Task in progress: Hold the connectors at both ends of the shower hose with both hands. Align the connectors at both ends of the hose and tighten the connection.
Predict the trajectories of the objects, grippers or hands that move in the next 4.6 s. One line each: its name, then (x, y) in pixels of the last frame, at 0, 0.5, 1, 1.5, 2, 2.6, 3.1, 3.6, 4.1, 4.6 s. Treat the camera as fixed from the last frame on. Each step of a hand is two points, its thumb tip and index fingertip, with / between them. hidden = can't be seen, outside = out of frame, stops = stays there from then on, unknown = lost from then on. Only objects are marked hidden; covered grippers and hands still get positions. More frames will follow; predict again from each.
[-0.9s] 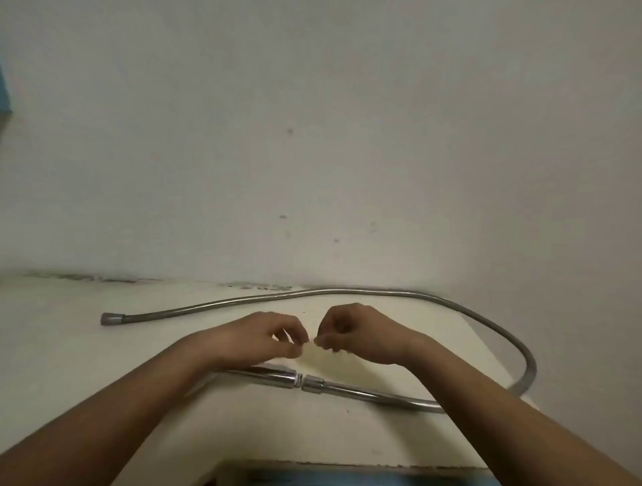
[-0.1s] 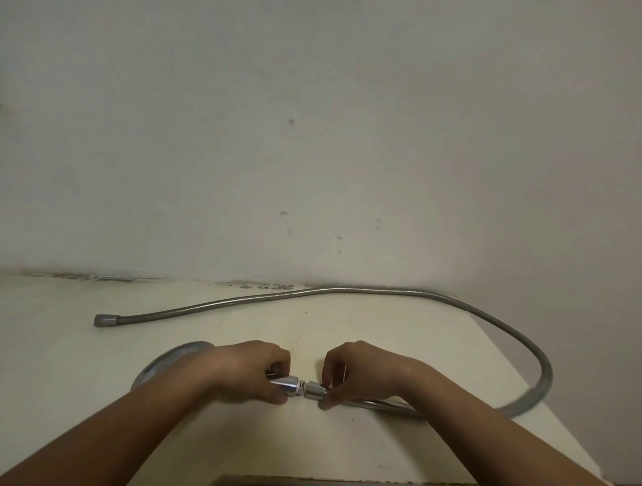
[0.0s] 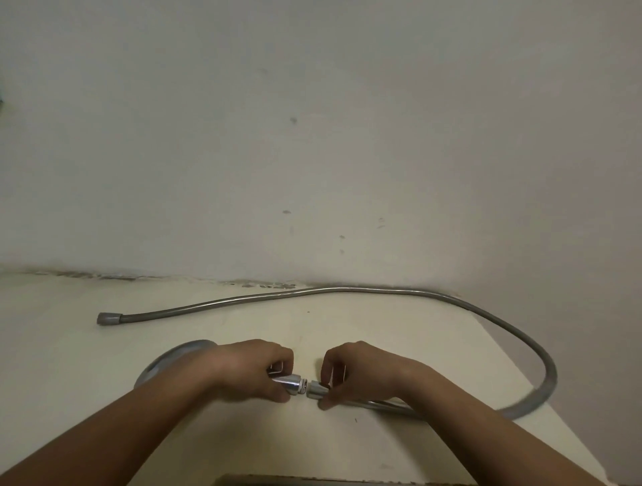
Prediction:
chrome handheld shower head: (283, 382) (281, 355) (286, 339) (291, 336) stops
left hand: (288, 395)/(284, 379) (297, 365)/(306, 353) (305, 349)/(316, 339) (309, 346)/(320, 328) (311, 343)/(321, 328) (313, 343)/(323, 321) (311, 343)/(315, 332) (311, 343)/(319, 329) stops
right hand: (320, 402)/(324, 383) (324, 359)/(324, 359) (328, 339)/(327, 351) (326, 343)/(331, 336) (326, 332)/(337, 349) (329, 339)/(335, 336) (325, 325)/(333, 347) (326, 327)/(330, 340) (325, 341)/(329, 333) (327, 345)/(332, 334)

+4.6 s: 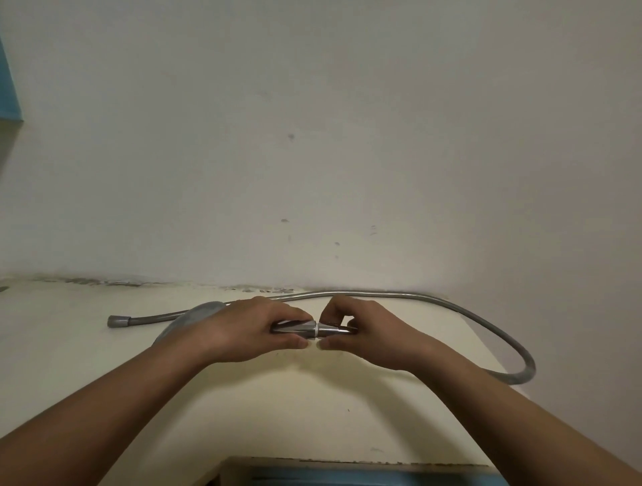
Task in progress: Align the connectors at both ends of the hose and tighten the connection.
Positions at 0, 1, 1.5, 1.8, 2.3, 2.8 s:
chrome handheld shower head: (291, 328) (292, 331) (288, 330) (288, 341) (288, 352) (287, 361)
left hand: (309, 339)/(317, 326) (306, 342)/(306, 337) (303, 340)/(306, 333) (303, 351)/(306, 343) (302, 361)/(309, 350) (301, 370)/(310, 357)
right hand: (320, 339)/(326, 330) (320, 328)/(324, 341) (316, 328)/(318, 336) (311, 341)/(314, 343) (312, 356)/(316, 355) (310, 364)/(312, 362)

